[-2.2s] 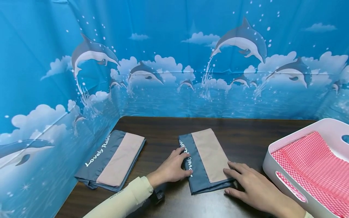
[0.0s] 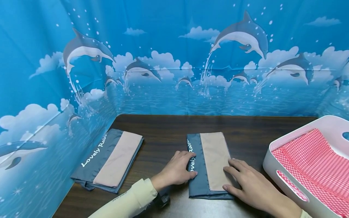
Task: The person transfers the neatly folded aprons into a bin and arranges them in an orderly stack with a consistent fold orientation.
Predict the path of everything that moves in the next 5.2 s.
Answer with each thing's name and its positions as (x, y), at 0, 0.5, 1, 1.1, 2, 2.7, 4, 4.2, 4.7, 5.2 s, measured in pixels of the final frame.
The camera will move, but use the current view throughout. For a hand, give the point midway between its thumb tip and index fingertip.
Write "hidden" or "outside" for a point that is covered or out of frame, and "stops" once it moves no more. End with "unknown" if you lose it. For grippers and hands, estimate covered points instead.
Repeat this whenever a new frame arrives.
right hand: (218, 179) (220, 179) (229, 177) (228, 178) (222, 173) (223, 168) (221, 167) (220, 172) (220, 174) (221, 175)

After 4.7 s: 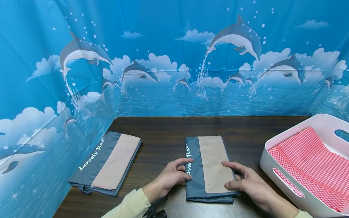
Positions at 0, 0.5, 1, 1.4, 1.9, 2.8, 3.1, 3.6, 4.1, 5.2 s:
folded blue-gray and beige apron: (209, 167) (209, 167) (209, 167) (210, 167) (208, 165) (208, 155) (209, 152) (209, 152) (210, 152) (214, 152)
left hand: (189, 169) (189, 169) (189, 169) (188, 168) (187, 165) (185, 155) (184, 152) (184, 152) (185, 152) (188, 152)
right hand: (219, 173) (219, 175) (219, 175) (220, 174) (220, 170) (220, 162) (221, 159) (222, 158) (223, 158) (226, 159)

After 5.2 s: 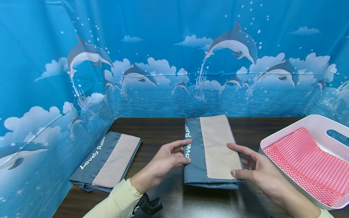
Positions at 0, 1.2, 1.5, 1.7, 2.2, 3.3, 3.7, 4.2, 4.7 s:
folded blue-gray and beige apron: (212, 150) (221, 152) (224, 152) (225, 151) (231, 151) (243, 147) (248, 146) (255, 144) (266, 145)
left hand: (187, 150) (195, 149) (197, 149) (198, 149) (204, 147) (215, 140) (219, 137) (225, 133) (234, 131)
right hand: (224, 157) (234, 160) (237, 160) (238, 160) (244, 159) (255, 156) (259, 156) (265, 157) (275, 158)

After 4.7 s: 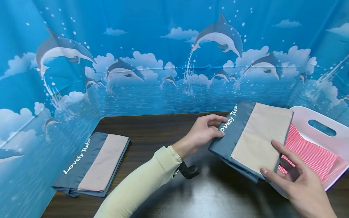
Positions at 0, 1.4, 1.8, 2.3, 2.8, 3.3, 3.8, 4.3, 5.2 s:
folded blue-gray and beige apron: (254, 139) (286, 142) (290, 144) (299, 146) (300, 146) (301, 146) (299, 146) (301, 144) (305, 142)
left hand: (222, 127) (248, 123) (252, 122) (257, 126) (258, 127) (260, 127) (261, 127) (264, 126) (269, 123)
right hand: (262, 151) (294, 156) (301, 158) (310, 160) (312, 161) (315, 162) (315, 160) (318, 161) (320, 160)

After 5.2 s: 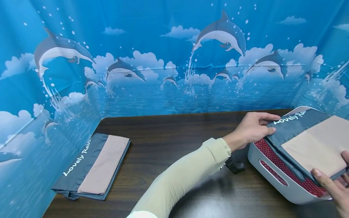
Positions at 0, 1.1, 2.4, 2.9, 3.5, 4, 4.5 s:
folded blue-gray and beige apron: (312, 145) (315, 145) (314, 145) (307, 158) stops
left hand: (274, 125) (274, 126) (274, 126) (258, 126) (242, 131) (205, 141) (135, 134)

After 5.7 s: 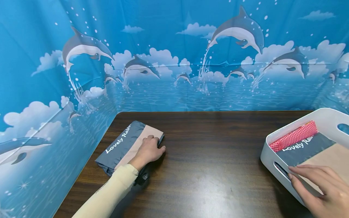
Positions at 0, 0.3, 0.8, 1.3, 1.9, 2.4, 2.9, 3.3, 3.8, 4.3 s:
folded blue-gray and pinkish-beige apron: (131, 148) (141, 148) (141, 150) (143, 150) (157, 154) (177, 159) (196, 164) (199, 164) (205, 164) (211, 164)
left hand: (157, 144) (167, 144) (141, 139) (142, 144) (157, 147) (173, 154) (187, 162) (189, 164) (193, 167) (199, 167)
right hand: (287, 172) (286, 173) (283, 168) (285, 170) (247, 170) (218, 175) (207, 181) (212, 182) (220, 180) (226, 180)

